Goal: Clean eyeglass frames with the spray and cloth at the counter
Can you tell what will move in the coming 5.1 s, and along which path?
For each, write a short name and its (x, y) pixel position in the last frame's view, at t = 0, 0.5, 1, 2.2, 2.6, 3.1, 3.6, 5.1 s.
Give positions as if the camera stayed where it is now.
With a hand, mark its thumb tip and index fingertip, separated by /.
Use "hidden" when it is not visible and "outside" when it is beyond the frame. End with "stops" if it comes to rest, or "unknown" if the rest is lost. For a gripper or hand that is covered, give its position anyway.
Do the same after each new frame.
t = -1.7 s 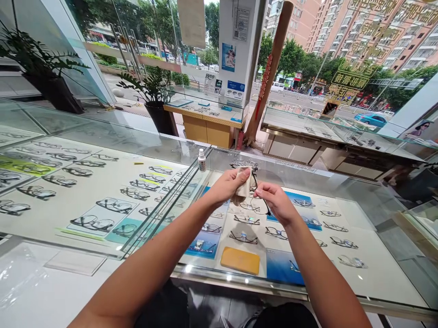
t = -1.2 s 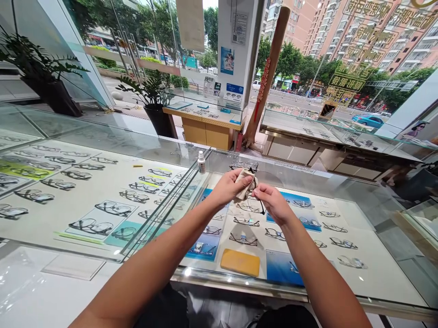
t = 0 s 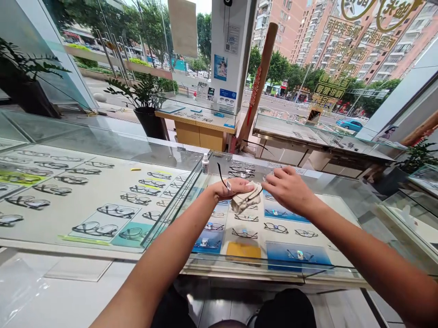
black thin-rimmed eyeglasses with tag: (245, 190) (257, 184) (264, 184) (265, 184) (262, 188) (260, 189) (264, 183) (262, 184)
beige cleaning cloth: (246, 198) (248, 193) (254, 195) (251, 194) (248, 193) (249, 194) hidden (255, 198)
left hand: (255, 189)/(248, 196) (256, 182)/(255, 192) (255, 180)/(258, 190) (248, 182)/(255, 186) (249, 182)/(258, 185) (251, 183)/(259, 187) unknown
right hand: (269, 185)/(268, 192) (262, 175)/(261, 180) (267, 176)/(267, 186) (266, 178)/(266, 185) (261, 185)/(260, 191) (261, 183)/(261, 189) (264, 179)/(265, 187) (263, 180)/(263, 186)

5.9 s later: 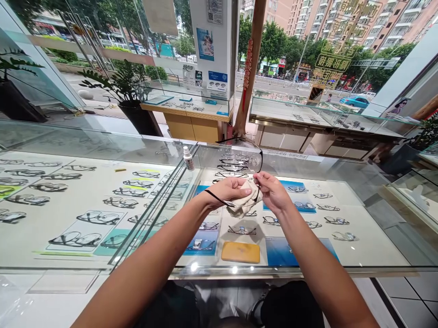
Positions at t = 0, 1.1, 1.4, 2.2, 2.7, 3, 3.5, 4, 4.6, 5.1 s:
black thin-rimmed eyeglasses with tag: (254, 179) (250, 181) (251, 180) (252, 180) (250, 179) (252, 179) (257, 177) (247, 183) stops
beige cleaning cloth: (243, 199) (245, 196) (247, 198) (246, 195) (242, 193) (246, 191) (242, 189) (234, 180) (238, 179) (237, 180)
left hand: (255, 192)/(252, 195) (256, 184)/(254, 189) (254, 184)/(246, 196) (255, 180)/(254, 188) (253, 180)/(250, 187) (253, 190)/(251, 191) (246, 172)/(250, 178) (235, 162)/(237, 168) (240, 165)/(244, 174) (237, 162)/(246, 167)
right hand: (257, 176)/(255, 178) (254, 176)/(252, 179) (253, 177)/(251, 180) (254, 176)/(252, 176) (253, 175)/(252, 178) (254, 174)/(252, 176) (259, 171)/(257, 175) (249, 179)/(247, 183) (246, 182)/(245, 187) (246, 183)/(245, 187)

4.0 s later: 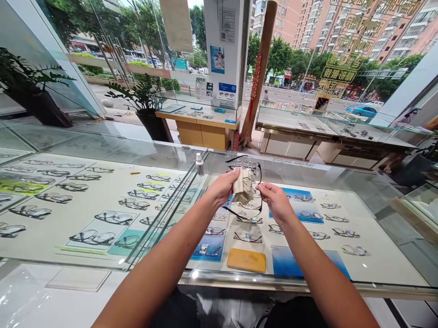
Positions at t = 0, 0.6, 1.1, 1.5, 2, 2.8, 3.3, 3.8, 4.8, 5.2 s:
black thin-rimmed eyeglasses with tag: (256, 190) (255, 192) (255, 192) (256, 192) (252, 194) (253, 195) (254, 196) (254, 196) (249, 222) (244, 222)
beige cleaning cloth: (243, 186) (248, 186) (247, 186) (251, 186) (249, 185) (252, 185) (249, 188) (250, 184) (241, 217) (239, 229)
left hand: (244, 168)/(246, 175) (250, 172)/(253, 181) (247, 169)/(255, 174) (253, 178)/(252, 184) (255, 178)/(254, 183) (253, 178)/(257, 183) (253, 175)/(253, 185) (257, 183)/(256, 186) (236, 190)/(248, 200) (237, 208)/(239, 218)
right hand: (258, 186)/(256, 189) (255, 189)/(254, 193) (255, 189)/(253, 193) (255, 189)/(254, 193) (253, 192)/(252, 196) (253, 193)/(252, 197) (255, 192)/(255, 198) (255, 191)/(255, 197) (281, 209)/(292, 221) (261, 208)/(264, 218)

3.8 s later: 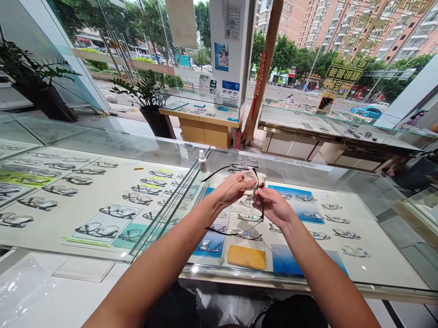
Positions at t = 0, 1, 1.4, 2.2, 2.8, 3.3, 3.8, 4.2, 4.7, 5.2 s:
black thin-rimmed eyeglasses with tag: (256, 194) (251, 219) (247, 219) (257, 177) (265, 179) stops
beige cleaning cloth: (253, 182) (242, 215) (241, 226) (247, 187) (256, 191) (258, 190) (256, 190) (259, 188) (258, 190) (257, 191)
left hand: (259, 181)/(258, 184) (239, 187)/(250, 197) (240, 205)/(241, 215) (258, 188)/(260, 184) (261, 181)/(263, 191) (266, 185)/(263, 192) (267, 182)/(263, 189) (266, 189)/(264, 187) (264, 180)/(262, 188) (266, 184)/(260, 188)
right hand: (257, 189)/(257, 195) (284, 207)/(294, 219) (263, 206)/(266, 216) (256, 175)/(258, 179) (266, 176)/(265, 179) (265, 177)/(263, 179) (263, 178)/(262, 182) (266, 176)/(265, 178) (266, 177)/(265, 180) (263, 177)/(261, 180)

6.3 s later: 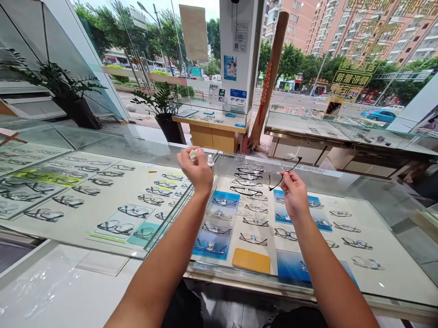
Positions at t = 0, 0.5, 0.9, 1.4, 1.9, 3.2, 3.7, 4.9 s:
black thin-rimmed eyeglasses with tag: (283, 173) (284, 173) (280, 167) (272, 171) (265, 179) (263, 183) (263, 185) (255, 198)
beige cleaning cloth: (194, 157) (175, 176) (189, 180) stops
left hand: (199, 149)/(200, 151) (191, 160)/(175, 154) (254, 175)/(254, 174) (255, 175)/(256, 169) (257, 180)/(263, 174) (255, 178)/(257, 178) (263, 186)/(260, 189) (244, 193)/(246, 193)
right hand: (285, 172)/(281, 174) (285, 172)/(282, 177) (286, 171)/(282, 174) (280, 173)/(275, 178) (267, 180)/(266, 185) (264, 183)/(262, 187) (262, 185)/(260, 187) (264, 192)/(266, 198)

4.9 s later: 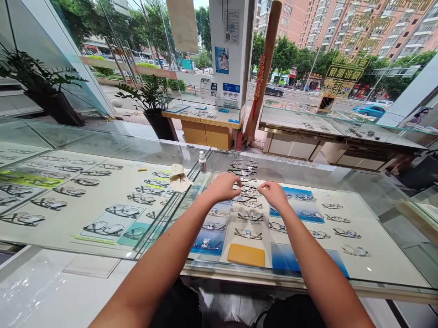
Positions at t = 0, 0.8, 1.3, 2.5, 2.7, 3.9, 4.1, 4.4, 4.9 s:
black eyeglasses with long thin temples: (245, 181) (248, 175) (252, 174) (255, 177) (260, 179) (262, 175) (262, 173) (267, 173) (268, 173)
small white spray bottle: (203, 162) (203, 162) (203, 162) (203, 162) (203, 162) (203, 162) (203, 162) (203, 162) (209, 156)
left hand: (237, 190)/(240, 190) (245, 176)/(244, 178) (252, 175)/(249, 177) (254, 177)/(250, 181) (257, 181)/(254, 184) (256, 181)/(254, 182) (255, 181)/(254, 179) (215, 158)/(210, 151) (219, 160)/(215, 157)
right hand: (258, 188)/(259, 193) (265, 175)/(265, 177) (256, 180)/(256, 182) (265, 174)/(269, 173) (262, 177)/(264, 172) (254, 184)/(250, 176) (255, 183)/(251, 179) (259, 181)/(255, 180) (259, 178)/(256, 185)

